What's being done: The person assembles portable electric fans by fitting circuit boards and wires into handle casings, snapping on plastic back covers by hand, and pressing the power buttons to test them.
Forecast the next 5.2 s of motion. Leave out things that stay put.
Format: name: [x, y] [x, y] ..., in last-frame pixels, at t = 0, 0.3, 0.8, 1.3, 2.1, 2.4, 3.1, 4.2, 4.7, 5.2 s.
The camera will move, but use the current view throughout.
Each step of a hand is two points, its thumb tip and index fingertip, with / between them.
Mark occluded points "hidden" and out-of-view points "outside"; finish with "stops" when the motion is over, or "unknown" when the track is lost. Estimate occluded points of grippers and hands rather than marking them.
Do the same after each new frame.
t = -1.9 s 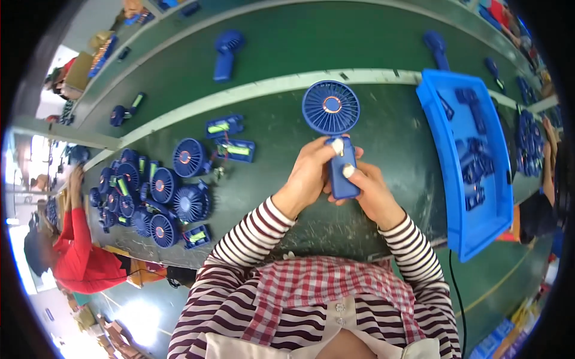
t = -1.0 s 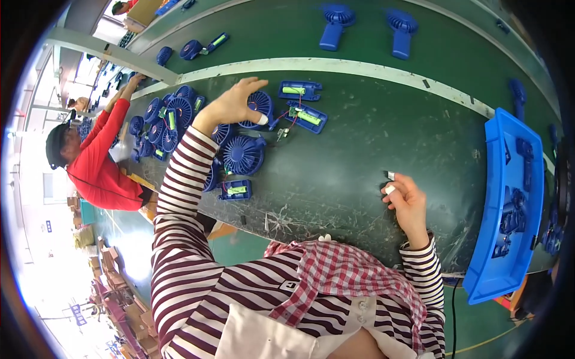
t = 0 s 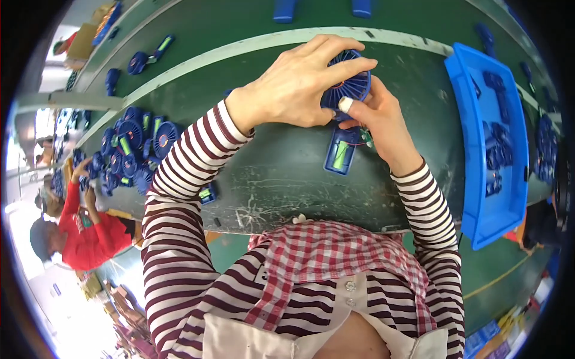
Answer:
blue fan with wired handle casing: [347, 86] [421, 95] [431, 99] [389, 108] [364, 82] [377, 108] [371, 106] [369, 111] stops
left hand: [327, 100]/[372, 62] [366, 123]/[360, 76] [375, 157]/[369, 142] [375, 139]/[376, 137] [352, 95]/[358, 113] [363, 125]/[369, 133] [362, 118]/[370, 128] [358, 120]/[370, 127] [360, 120]/[371, 131] [358, 120]/[368, 132]
right hand: [347, 104]/[349, 77] [425, 106]/[406, 93] [434, 115]/[413, 100] [396, 121]/[387, 114] [391, 139]/[392, 124] [368, 144]/[371, 130] [372, 156]/[377, 153] [390, 140]/[387, 133] [388, 141]/[385, 134] [385, 150]/[380, 142]

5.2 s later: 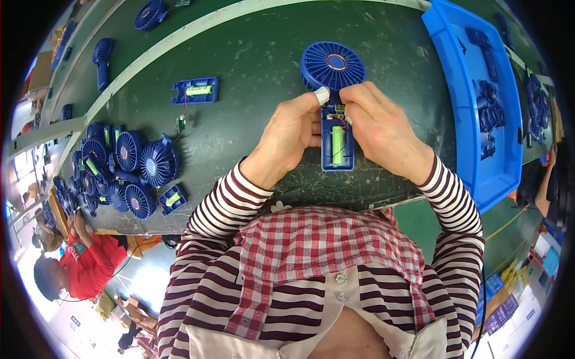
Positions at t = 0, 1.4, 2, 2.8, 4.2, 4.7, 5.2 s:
blue fan with wired handle casing: [333, 83] [330, 89] [313, 88] [297, 85] [318, 85] [322, 84] [323, 84]
blue plastic handle cover: hidden hidden hidden hidden [345, 113] [338, 125] [335, 124]
left hand: [323, 91]/[338, 102] [336, 117]/[339, 118] [320, 115]/[328, 111] [313, 105]/[320, 105] [320, 109]/[328, 104] [304, 89]/[328, 99] [309, 88]/[330, 101]
right hand: [360, 120]/[354, 112] [352, 120]/[350, 117] [340, 129]/[341, 122] [445, 39]/[439, 28] [349, 136]/[352, 95] [338, 143]/[350, 104] [332, 143]/[344, 106]

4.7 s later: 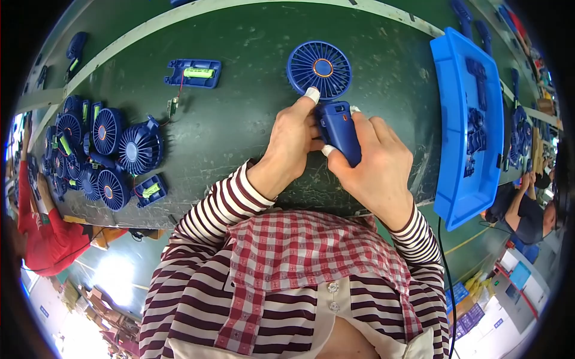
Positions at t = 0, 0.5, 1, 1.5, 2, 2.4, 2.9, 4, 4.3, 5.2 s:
blue fan with wired handle casing: [323, 88] [324, 88] [318, 88] [314, 86] [316, 79] [315, 59] outside outside stops
blue fan with wired handle casing: [76, 47] [76, 47] [76, 47] [76, 47] [76, 47] [76, 47] [76, 47] outside [432, 79] [425, 91]
blue plastic handle cover: [340, 131] [333, 130] [335, 133] [339, 138] [341, 128] [326, 110] hidden outside stops
left hand: [312, 91]/[330, 104] [317, 90]/[333, 106] [330, 101]/[333, 109] [334, 107]/[341, 103] [345, 115]/[347, 97] [331, 79]/[338, 74] outside outside [372, 40]/[368, 60] [330, 84]/[349, 104]
right hand: [339, 149]/[358, 113] [331, 148]/[349, 114] [337, 145]/[358, 123] [332, 137]/[327, 130] [331, 136]/[333, 120] [327, 114]/[321, 103] [327, 142]/[322, 124] [339, 50]/[343, 17] [398, 85]/[390, 66] [416, 102]/[400, 80]

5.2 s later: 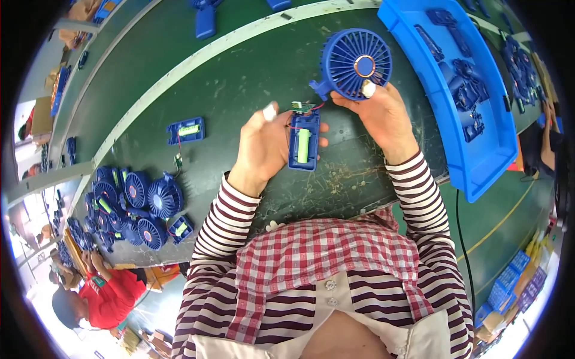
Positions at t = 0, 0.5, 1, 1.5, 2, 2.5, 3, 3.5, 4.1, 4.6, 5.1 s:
blue fan with wired handle casing: [352, 70] [332, 84] [318, 98] [291, 94] [295, 99] [298, 100] [299, 101] [299, 104] [300, 105] [302, 108] [305, 111]
left hand: [280, 105]/[315, 112] [313, 144]/[312, 123] [321, 137]/[317, 125] [298, 112]/[306, 121] [297, 111]/[309, 118] [297, 115]/[311, 116] [294, 109]/[315, 108] [295, 112]/[315, 111] [300, 117]/[315, 124] [311, 131]/[318, 133] [308, 130]/[318, 133]
right hand: [369, 83]/[348, 70] [355, 88]/[335, 77] [334, 101]/[319, 89] [332, 114]/[337, 87] [322, 138]/[323, 132] [326, 138]/[323, 133] [329, 119]/[325, 114] [329, 124]/[325, 120] [333, 129]/[320, 124] [330, 135]/[322, 132] [331, 134]/[326, 131]

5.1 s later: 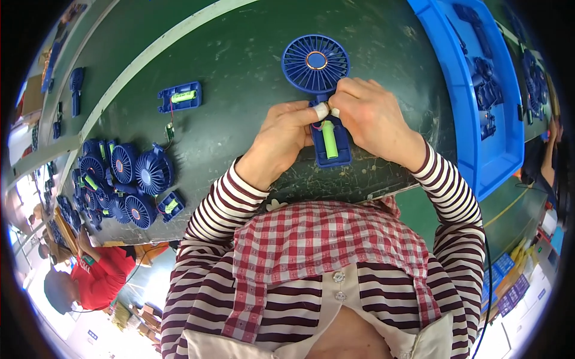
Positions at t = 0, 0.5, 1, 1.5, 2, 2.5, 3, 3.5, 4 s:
blue fan with wired handle casing: [319, 83] [319, 84] [311, 86] [288, 62] [286, 62] [287, 72] [277, 71] [291, 77] [294, 77]
blue plastic handle cover: hidden hidden hidden hidden hidden [319, 26] [309, 81] [306, 144] [344, 129]
left hand: [321, 104]/[330, 108] [322, 118]/[329, 113] [310, 111]/[318, 107] [301, 91]/[309, 83] [303, 88]/[310, 79] [305, 91]/[312, 90] [304, 95]/[310, 94] [301, 100]/[310, 98] [307, 89]/[315, 94]
right hand: [346, 110]/[341, 107] [344, 112]/[338, 108] [331, 121]/[334, 118] [396, 2]/[395, 2] [443, 24]/[440, 11] [341, 38]/outside [338, 113]/[337, 66] [339, 162]/[329, 121] [365, 162]/[387, 106]

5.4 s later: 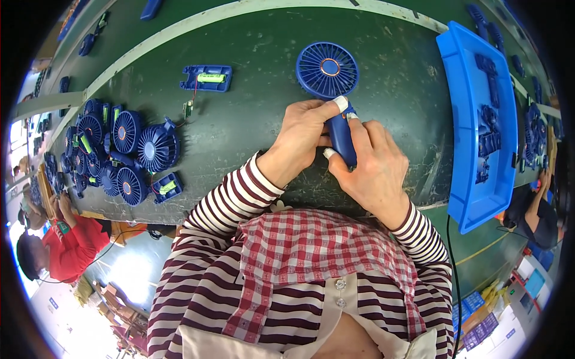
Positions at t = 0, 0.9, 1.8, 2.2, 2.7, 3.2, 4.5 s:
blue fan with wired handle casing: [332, 88] [333, 78] outside outside outside outside hidden
blue fan with wired handle casing: [159, 147] [159, 147] [159, 147] [159, 147] [159, 148] [279, 75] [394, 59]
blue plastic handle cover: [341, 135] [378, 132] outside outside outside outside hidden
left hand: [336, 98]/[342, 108] [345, 107]/[353, 89] outside outside [242, 83]/[198, 68] [336, 186]/[337, 162] [338, 115]/[329, 103]
right hand: [341, 154]/[353, 120] [335, 137]/[336, 123] [330, 131]/[332, 114] [340, 125]/[335, 111] [344, 120]/[341, 106] [287, 105]/[298, 44] [417, 77]/[394, 61]

